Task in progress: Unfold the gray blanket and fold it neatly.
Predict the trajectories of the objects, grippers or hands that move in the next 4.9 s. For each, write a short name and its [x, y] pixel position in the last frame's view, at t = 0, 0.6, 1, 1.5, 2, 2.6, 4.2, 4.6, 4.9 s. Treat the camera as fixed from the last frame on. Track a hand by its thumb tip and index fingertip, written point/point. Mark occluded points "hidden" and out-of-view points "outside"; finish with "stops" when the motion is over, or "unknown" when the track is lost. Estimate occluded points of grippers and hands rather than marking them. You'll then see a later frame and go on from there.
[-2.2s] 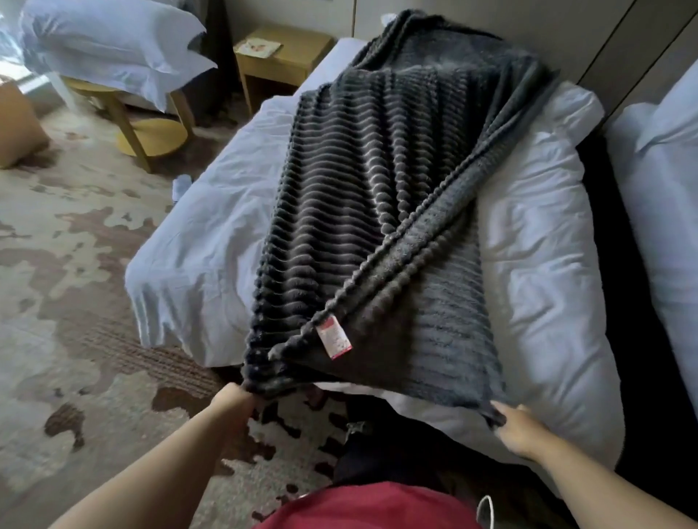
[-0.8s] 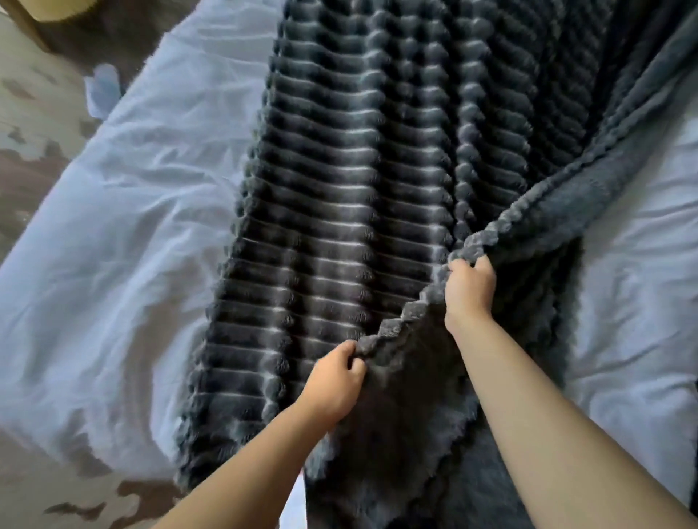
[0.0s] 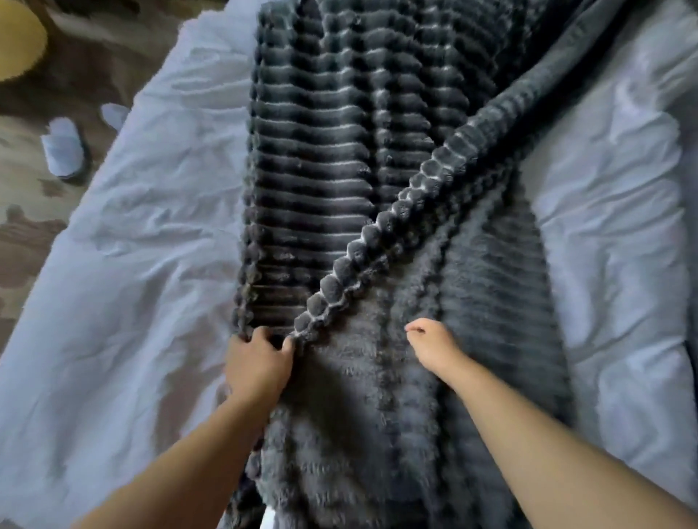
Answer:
gray ribbed plush blanket: [398, 207] [441, 189] [391, 16] [393, 97] [415, 194] [446, 350] hidden hidden hidden
left hand: [289, 336]/[271, 337] [333, 326]/[358, 322] [265, 260]/[272, 256] [276, 249]/[260, 254] [275, 352]/[264, 361] [333, 527]/[278, 493] unknown
right hand: [408, 329]/[399, 330] [443, 221]/[435, 225] [289, 9]/[279, 8] [355, 194]/[346, 194] [483, 364]/[477, 355] [537, 518]/[565, 509] unknown

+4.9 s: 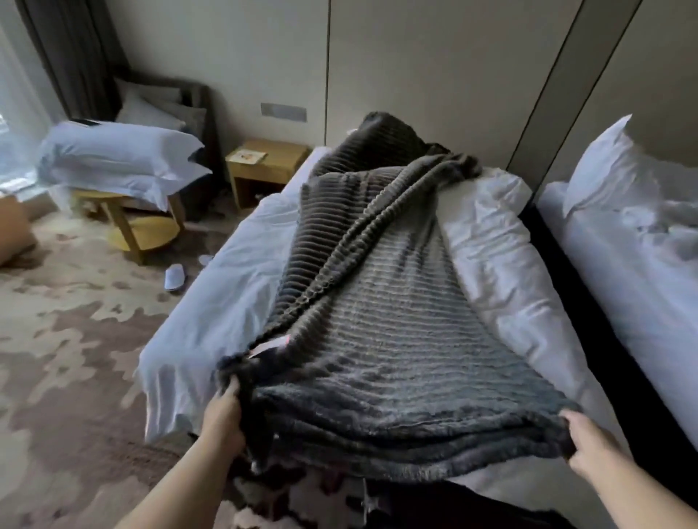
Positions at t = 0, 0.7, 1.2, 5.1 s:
gray ribbed plush blanket: [387, 300] [372, 282] [354, 281] [371, 311]
left hand: [243, 370]/[249, 378] [302, 433]/[295, 401] [268, 457]/[279, 438] outside
right hand: [550, 416]/[553, 416] [264, 414]/[271, 387] [342, 322]/[335, 332] [497, 519]/[506, 518]

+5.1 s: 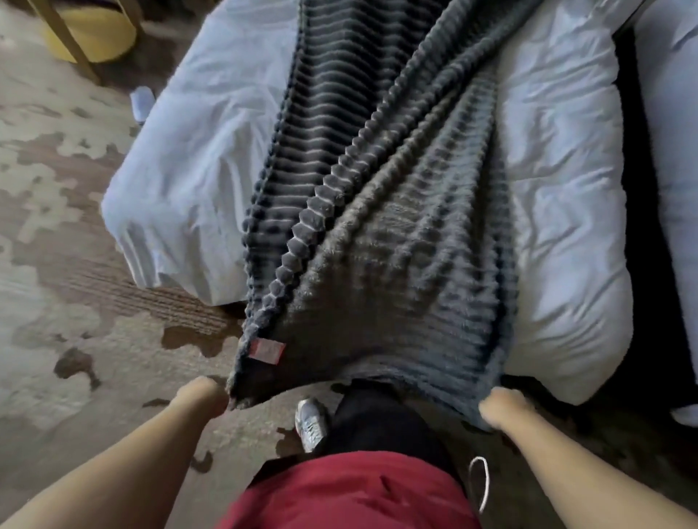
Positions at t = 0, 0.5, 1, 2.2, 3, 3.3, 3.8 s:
gray ribbed plush blanket: [382, 175] [396, 111] [380, 111] [392, 107] [426, 48] [412, 75] [419, 100]
left hand: [227, 400]/[222, 397] [317, 233]/[318, 230] [350, 186]/[340, 176] [321, 103]/[314, 103] [312, 43]/[305, 43] [284, 88]/[283, 108] [288, 159]/[287, 167]
right hand: [485, 405]/[493, 401] [417, 225]/[409, 229] [377, 143]/[387, 155] [474, 139]/[480, 142] [525, 92]/[540, 94] [516, 184]/[507, 175] [481, 183]/[486, 187]

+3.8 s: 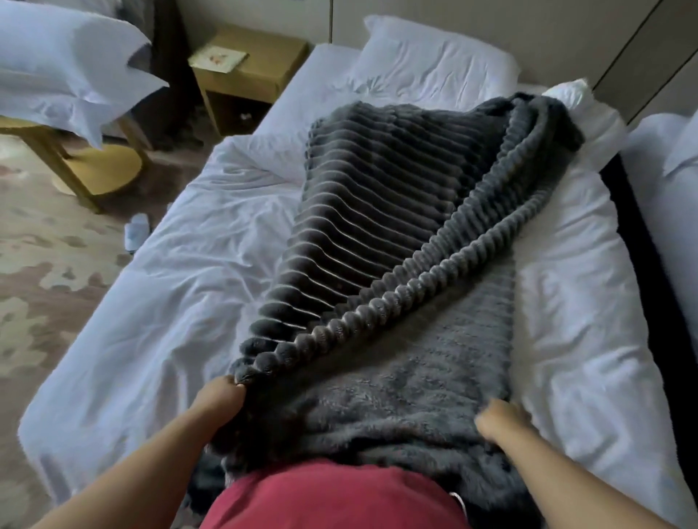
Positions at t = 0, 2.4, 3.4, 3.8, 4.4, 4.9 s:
gray ribbed plush blanket: [398, 305] [400, 226] [404, 255] [419, 276] [376, 335] [377, 293]
left hand: [237, 391]/[238, 393] [347, 180]/[335, 201] [237, 154]/[230, 174] [245, 150]/[244, 142] [238, 366]/[231, 359] [334, 316]/[330, 292]
right hand: [481, 415]/[487, 408] [490, 217]/[476, 226] [603, 284]/[591, 300] [684, 197]/[697, 180] [509, 465]/[510, 476] [453, 310]/[449, 323]

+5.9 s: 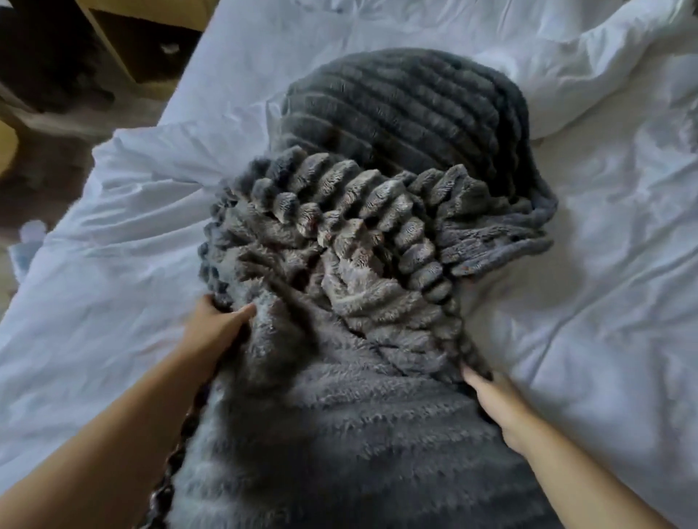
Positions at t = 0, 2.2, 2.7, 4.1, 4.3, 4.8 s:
gray ribbed plush blanket: [365, 316] outside outside hidden hidden hidden
left hand: [255, 304]/[237, 305] outside [223, 440]/[189, 406] unknown
right hand: [453, 364]/[465, 367] outside [563, 465]/[546, 463] unknown

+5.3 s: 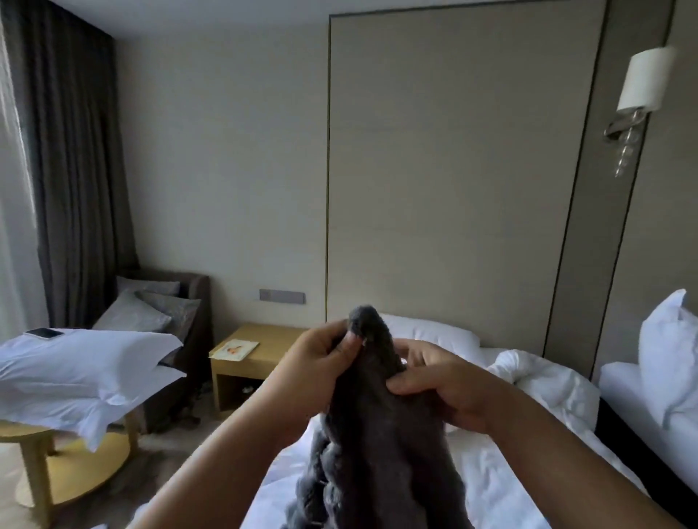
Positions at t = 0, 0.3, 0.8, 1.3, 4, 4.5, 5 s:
gray ribbed plush blanket: [376, 447] [337, 327] [377, 337] [331, 422] [414, 471] [413, 528] outside
left hand: [365, 330]/[385, 341] [314, 167]/[332, 180] [403, 65]/[398, 106] [185, 30]/[209, 50] [351, 381]/[332, 381] outside outside
right hand: [380, 390]/[351, 362] [366, 314]/[331, 305] [443, 354]/[373, 366] [560, 500]/[527, 489] [492, 405]/[502, 405] outside outside

